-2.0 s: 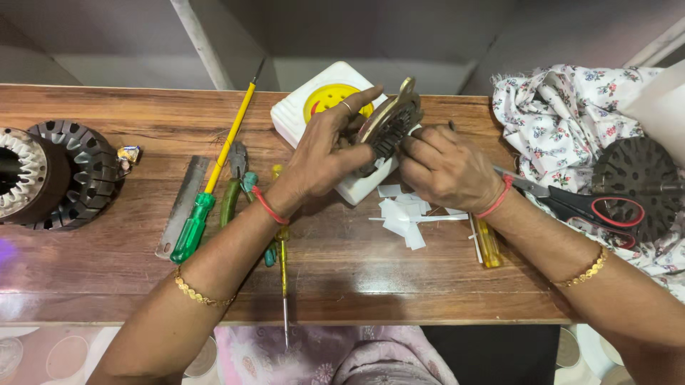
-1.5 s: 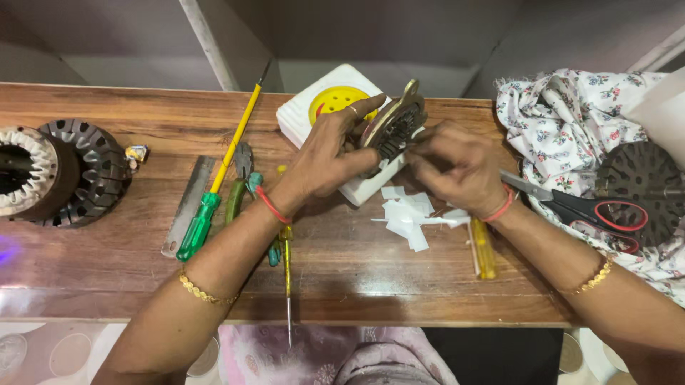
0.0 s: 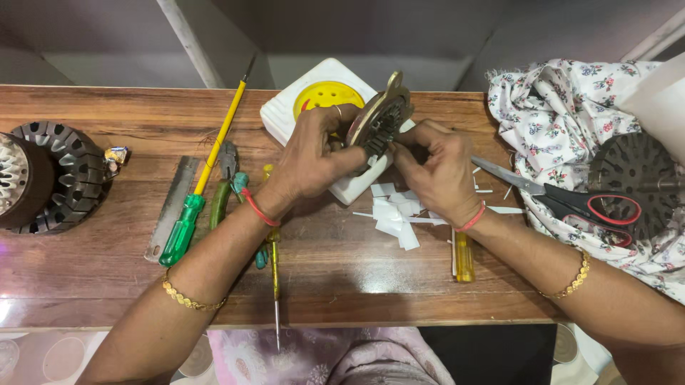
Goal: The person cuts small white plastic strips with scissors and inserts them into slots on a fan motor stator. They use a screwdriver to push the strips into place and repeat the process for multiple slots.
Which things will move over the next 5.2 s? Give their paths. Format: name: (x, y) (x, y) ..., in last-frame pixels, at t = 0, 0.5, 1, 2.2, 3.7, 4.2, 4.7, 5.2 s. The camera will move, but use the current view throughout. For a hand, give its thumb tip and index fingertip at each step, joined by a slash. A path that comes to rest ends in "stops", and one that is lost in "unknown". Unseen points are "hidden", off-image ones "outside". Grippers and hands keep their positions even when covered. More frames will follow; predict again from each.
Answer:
screwdriver with thick amber handle: (461, 237) (461, 237) (461, 237) hidden (469, 202) (486, 185) (479, 182) (493, 226)
left hand: (362, 154)/(368, 130) (358, 158)/(365, 123) (364, 157)/(361, 141) (359, 157)/(352, 149) (359, 160)/(367, 117) (360, 156)/(370, 120) (371, 153)/(378, 105) (368, 132)/(355, 73)
right hand: (395, 146)/(395, 138) (397, 146)/(393, 146) (398, 143)/(394, 149) (454, 205)/(434, 169) (437, 200)/(425, 164) (463, 189)/(425, 157) (476, 178)/(465, 153) (419, 186)/(424, 168)

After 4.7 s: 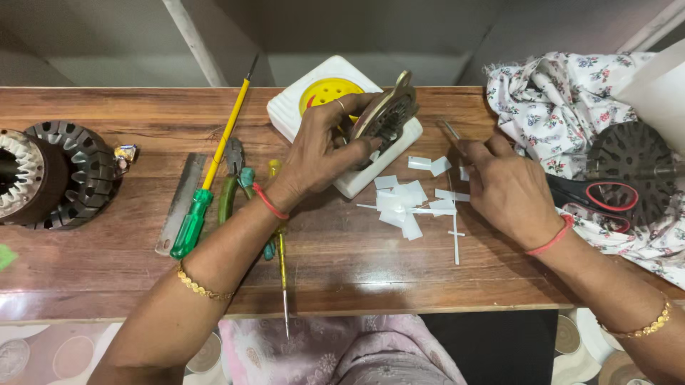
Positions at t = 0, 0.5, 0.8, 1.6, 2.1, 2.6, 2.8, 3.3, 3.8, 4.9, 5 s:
dark metal fan motor stator: (385, 114) (377, 119) stops
screwdriver with thick amber handle: (476, 171) (488, 211) stops
small white plastic piece: (420, 164) (412, 166) (412, 171) (426, 178) (418, 184) (421, 177) (419, 176) (422, 174) (424, 174) (425, 183) (425, 182)
left hand: (372, 146)/(379, 100) (369, 126)/(357, 67) (412, 216)/(424, 185) (416, 201)/(425, 167) (416, 176)/(420, 166) (413, 179)/(417, 172) (410, 178)/(411, 175) (414, 177)/(416, 175) (416, 177)/(415, 178) (420, 187)/(425, 188) (421, 186)/(424, 187)
right hand: (475, 171)/(465, 146) (419, 180)/(424, 162) (427, 182)/(428, 171) (430, 189)/(439, 167) (436, 175)/(429, 170) (428, 191)/(426, 171) (434, 196)/(425, 164) (429, 176)/(430, 173) (430, 174)/(432, 174) (436, 185)/(430, 181) (435, 187)/(431, 182)

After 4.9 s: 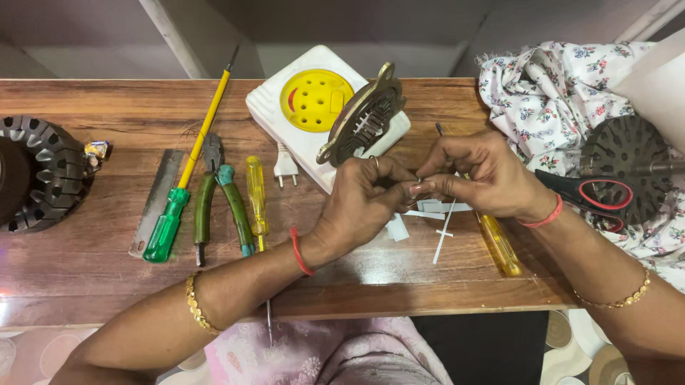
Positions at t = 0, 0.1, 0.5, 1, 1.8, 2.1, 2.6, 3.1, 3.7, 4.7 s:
left hand: (414, 187)/(419, 187) (414, 186)/(418, 187) (410, 185)/(414, 188) (408, 178)/(415, 179) (414, 184)/(415, 185) (409, 184)/(410, 185) (418, 190)/(411, 190) (396, 195)/(400, 186) (425, 184)/(425, 167) (412, 180)/(413, 185)
right hand: (430, 184)/(424, 180) (429, 186)/(425, 181) (430, 186)/(426, 183) (428, 186)/(420, 175) (424, 187)/(425, 187) (422, 188)/(424, 188) (433, 194)/(423, 190) (424, 198)/(428, 196) (432, 161)/(434, 163) (430, 187)/(431, 186)

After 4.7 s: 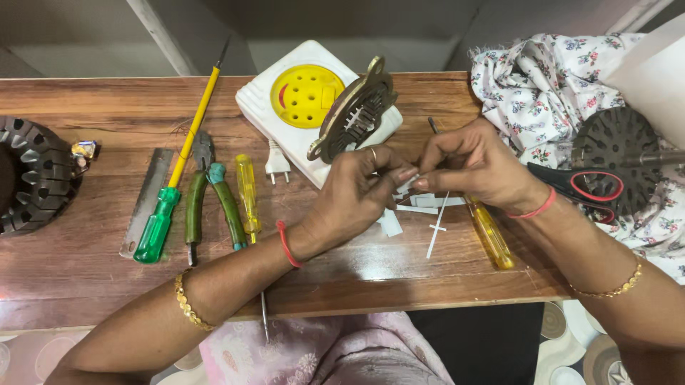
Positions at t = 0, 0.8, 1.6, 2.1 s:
small white plastic piece: (410, 181) (407, 176) (410, 158) (425, 156)
left hand: (406, 176)/(406, 181) (398, 173)/(396, 174) (400, 176)/(397, 142) (388, 217)/(398, 195)
right hand: (424, 183)/(424, 182) (409, 186)/(415, 185) (425, 166)/(430, 169) (426, 174)/(434, 168)

